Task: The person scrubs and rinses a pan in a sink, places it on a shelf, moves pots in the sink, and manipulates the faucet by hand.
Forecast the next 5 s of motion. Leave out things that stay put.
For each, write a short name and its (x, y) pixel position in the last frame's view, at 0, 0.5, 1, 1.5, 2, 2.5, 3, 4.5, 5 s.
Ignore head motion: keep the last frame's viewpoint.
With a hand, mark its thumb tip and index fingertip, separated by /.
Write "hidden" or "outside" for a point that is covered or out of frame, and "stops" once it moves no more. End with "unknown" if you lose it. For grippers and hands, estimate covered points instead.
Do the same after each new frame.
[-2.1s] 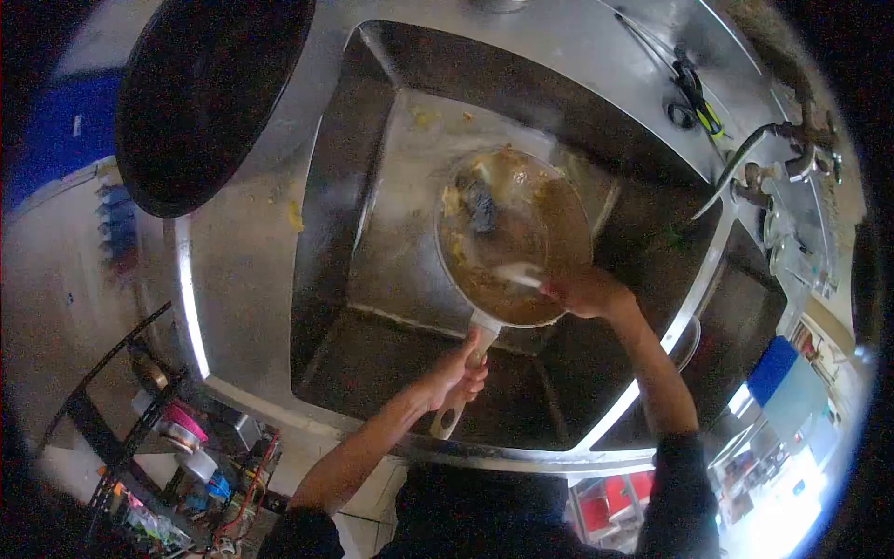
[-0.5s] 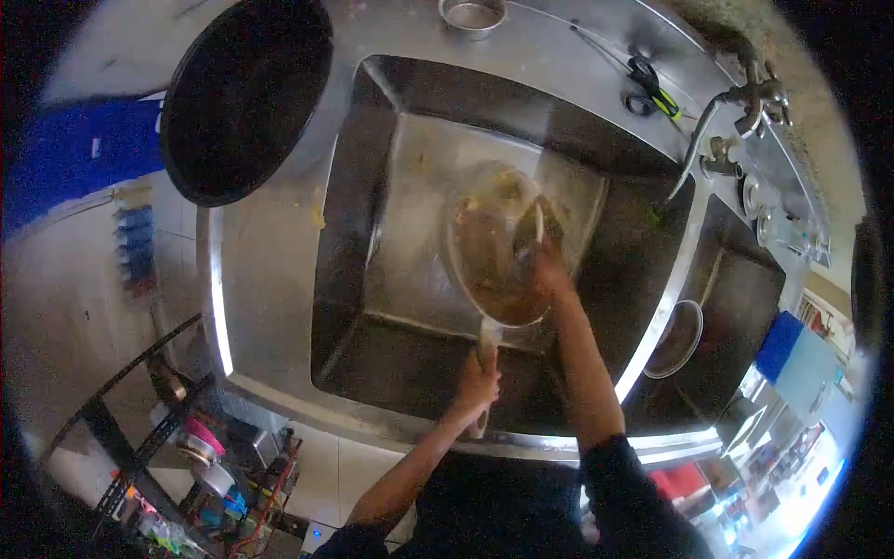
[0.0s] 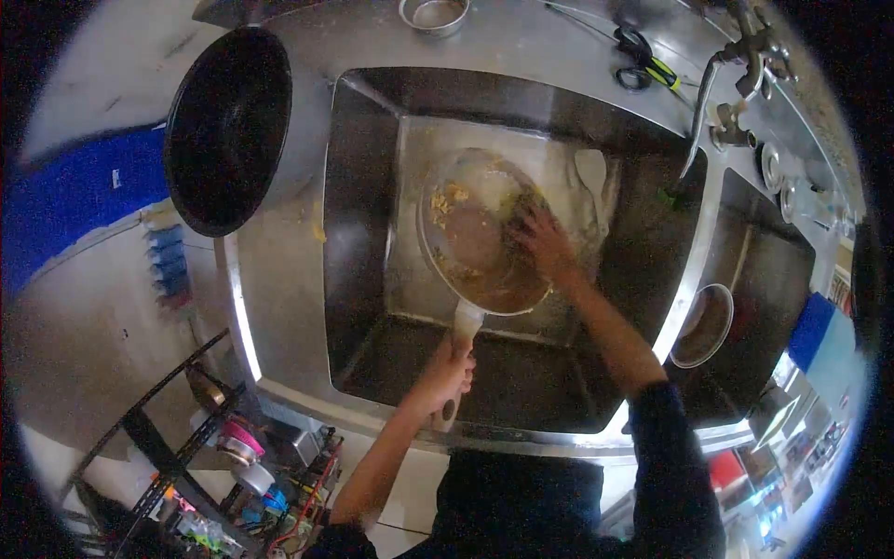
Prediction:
beige frying pan with wooden handle: (489, 235) (504, 224) (523, 238) (538, 241) (554, 255) (765, 438) (762, 374) (683, 385) (682, 391)
steel wool scrubber: (521, 222) (457, 245) (534, 201) (530, 296) (602, 376) (755, 457) (774, 419) (727, 338) (608, 401)
left hand: (467, 337)/(468, 349) (472, 318)/(465, 338) (493, 330)/(492, 356) (486, 332)/(480, 345) (467, 405)/(438, 401) (667, 537)/(655, 540) (715, 434)/(700, 445) (695, 318)/(692, 277) (666, 318)/(669, 287)
right hand: (525, 248)/(512, 227) (460, 236)/(452, 228) (539, 213)/(540, 198) (522, 310)/(524, 292) (598, 392)/(616, 366) (748, 461)/(761, 445) (769, 425)/(780, 413) (715, 344)/(737, 332) (616, 408)/(609, 391)

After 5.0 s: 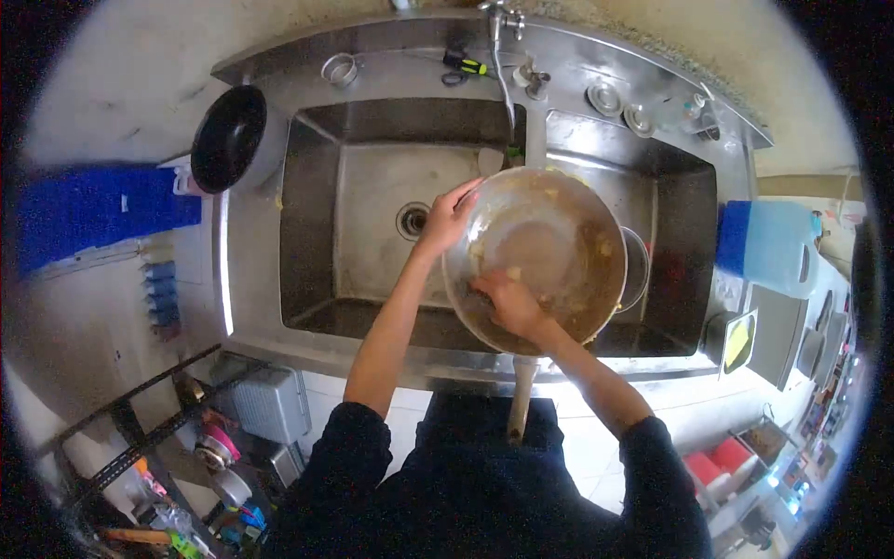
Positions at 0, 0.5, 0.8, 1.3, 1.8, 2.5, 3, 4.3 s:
beige frying pan with wooden handle: (535, 261) (535, 257) (535, 256) (538, 259) (552, 250) (545, 249) (539, 250) (534, 275)
steel wool scrubber: (479, 291) (483, 283) (478, 260) (499, 299) (753, 344) (755, 337) (507, 242) (518, 323)
left hand: (477, 193)/(479, 178) (480, 193)/(486, 175) (486, 191)/(490, 175) (486, 193)/(492, 177) (506, 173)/(504, 157) (488, 308)/(473, 295) (542, 335)/(539, 354) (504, 354)/(511, 368)
right hand: (491, 300)/(474, 279) (494, 296)/(484, 276) (500, 270)/(494, 250) (501, 304)/(491, 288) (751, 344)/(758, 341) (771, 325)/(763, 322) (520, 258)/(513, 238) (530, 320)/(509, 314)

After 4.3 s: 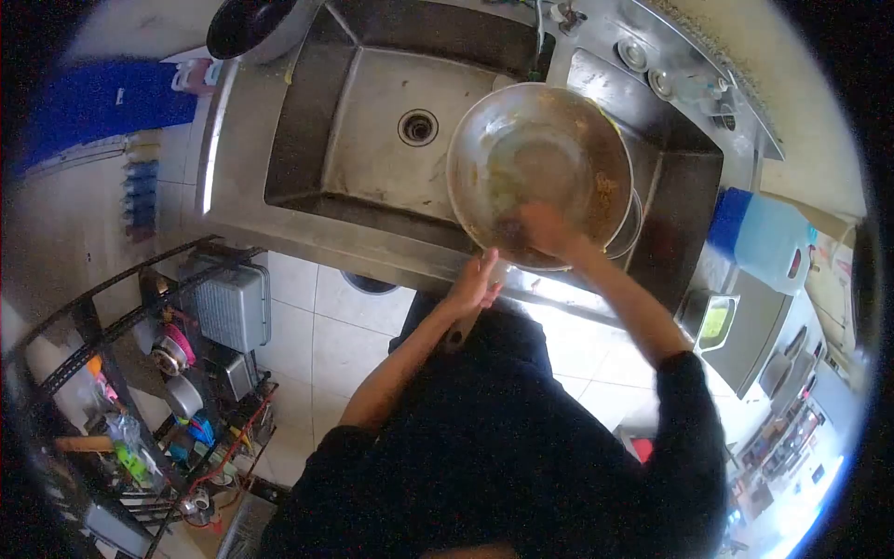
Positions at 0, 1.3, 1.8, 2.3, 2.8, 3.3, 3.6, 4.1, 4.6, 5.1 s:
beige frying pan with wooden handle: (539, 177) (549, 183) (515, 170) (249, 221) (173, 213) (165, 194) (169, 166) (208, 143) (281, 114) (376, 97)
steel wool scrubber: (511, 229) (482, 187) (452, 197) (295, 243) (214, 221) (208, 120) (220, 177) (245, 170) (291, 160) (347, 125)
left hand: (496, 250)/(498, 271) (515, 264)/(510, 278) (491, 269)/(486, 266) (276, 304)/(283, 289) (182, 269)/(197, 269) (155, 256)/(167, 254) (147, 231)/(157, 222) (170, 207)/(179, 194) (239, 168)/(248, 153) (326, 123)/(328, 111)
right hand: (524, 229)/(504, 218) (485, 176)/(482, 167) (451, 207)/(447, 185) (303, 242)/(292, 231) (220, 219)/(212, 202) (221, 133)/(211, 121) (216, 188)/(226, 175) (243, 178)/(250, 169) (278, 163)/(292, 157) (334, 122)/(342, 119)

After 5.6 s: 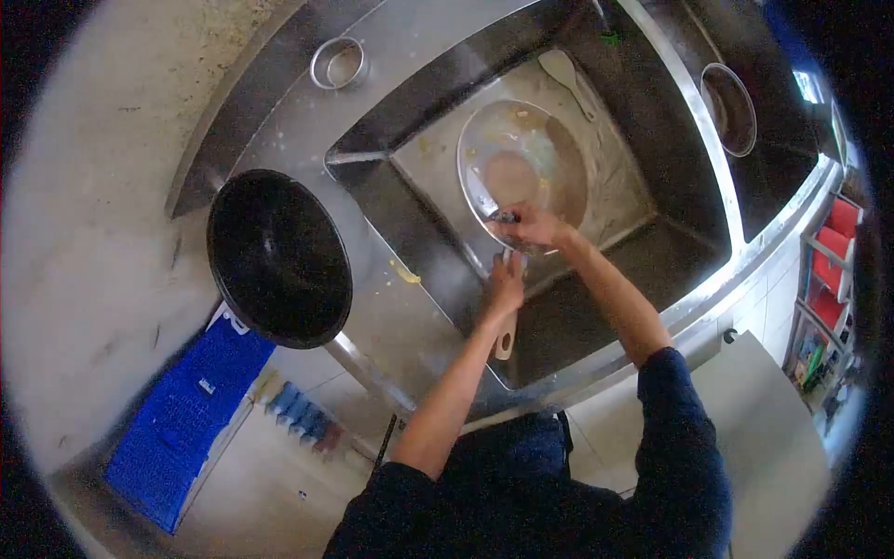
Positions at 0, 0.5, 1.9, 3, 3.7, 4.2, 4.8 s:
beige frying pan with wooden handle: (521, 176) (574, 176) (577, 158) (579, 166) (582, 168) (592, 181) (568, 170)
steel wool scrubber: (503, 218) (557, 212) (553, 184) (549, 197) (540, 181) (591, 143) (535, 191)
left hand: (517, 257)/(506, 259) (530, 231)/(517, 228) (516, 164)/(507, 145) (514, 150)/(508, 133) (520, 165)/(511, 151) (532, 162)/(525, 145) (555, 227)/(558, 237)
right hand: (496, 227)/(497, 223) (566, 225)/(562, 213) (563, 185)/(550, 173) (549, 194)/(543, 184) (542, 171)/(539, 161) (590, 130)/(589, 132) (537, 198)/(541, 183)

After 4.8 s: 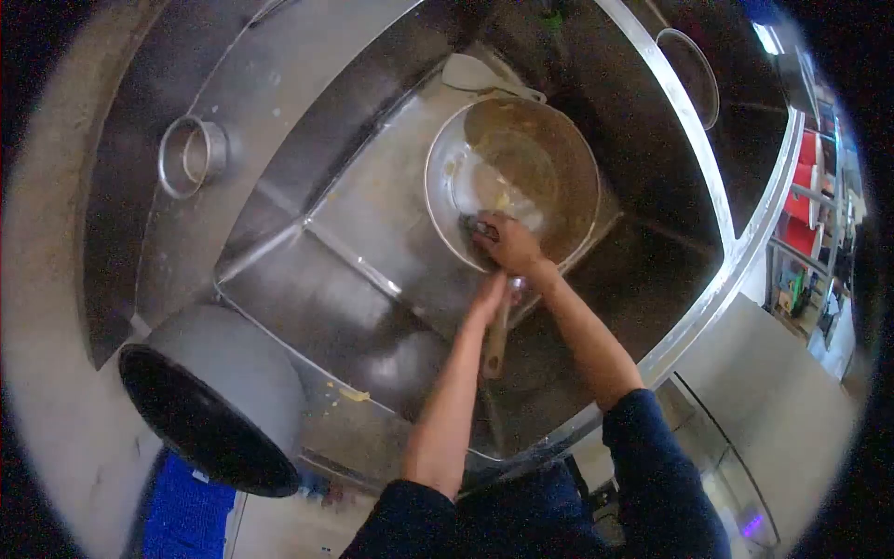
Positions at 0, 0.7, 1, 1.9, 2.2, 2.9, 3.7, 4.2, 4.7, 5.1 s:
beige frying pan with wooden handle: (513, 187) (487, 217) (473, 221) (514, 198) (528, 186) (515, 167) stops
steel wool scrubber: (479, 229) (445, 170) (500, 289) (699, 319) (702, 309) (691, 298) (556, 270) (547, 260) (538, 265) (537, 266)
left hand: (510, 264)/(516, 273) (500, 306)/(471, 289) (482, 320)/(459, 312) (486, 308)/(467, 288) (520, 285)/(508, 271) outside (490, 31)/(481, 24) (540, 20)/(530, 15) (569, 122)/(550, 88) (574, 190)/(587, 164)
right hand: (482, 238)/(484, 217) (458, 157)/(471, 142) (495, 294)/(488, 272) (695, 342)/(717, 325) (697, 334)/(720, 316) (691, 323)/(711, 301) (557, 281)/(554, 258) (554, 279)/(543, 257) (552, 281)/(544, 263) (552, 287)/(538, 266)

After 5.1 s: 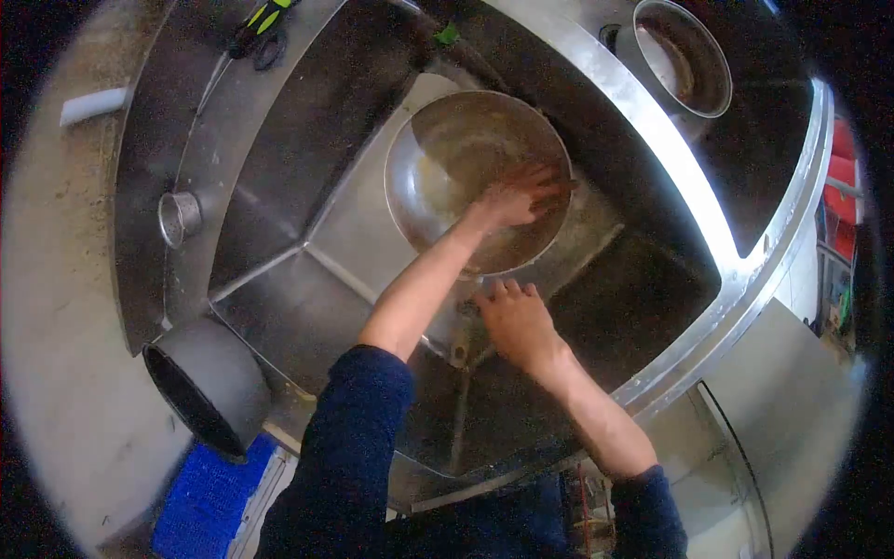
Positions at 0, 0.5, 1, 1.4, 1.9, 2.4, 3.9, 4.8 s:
beige frying pan with wooden handle: (478, 184) (478, 184) (464, 169) (458, 164) (452, 160) (449, 159) (453, 162) (445, 159)
steel wool scrubber: (482, 292) (516, 174) (397, 175) (430, 114) (405, 95) (389, 166) (409, 192) (472, 105)
left hand: (547, 205)/(560, 175) (433, 183)/(420, 151) (378, 138)/(381, 124) (367, 146)/(369, 129) (358, 140)/(364, 127) (364, 129)/(370, 117) (363, 137)/(368, 125) (361, 145)/(361, 130)
right hand: (496, 315)/(485, 292) (506, 180)/(523, 155) (397, 179)/(402, 156) (414, 117)/(431, 99) (389, 103)/(398, 85) (383, 171)/(388, 157) (412, 194)/(408, 179) (461, 108)/(470, 98)

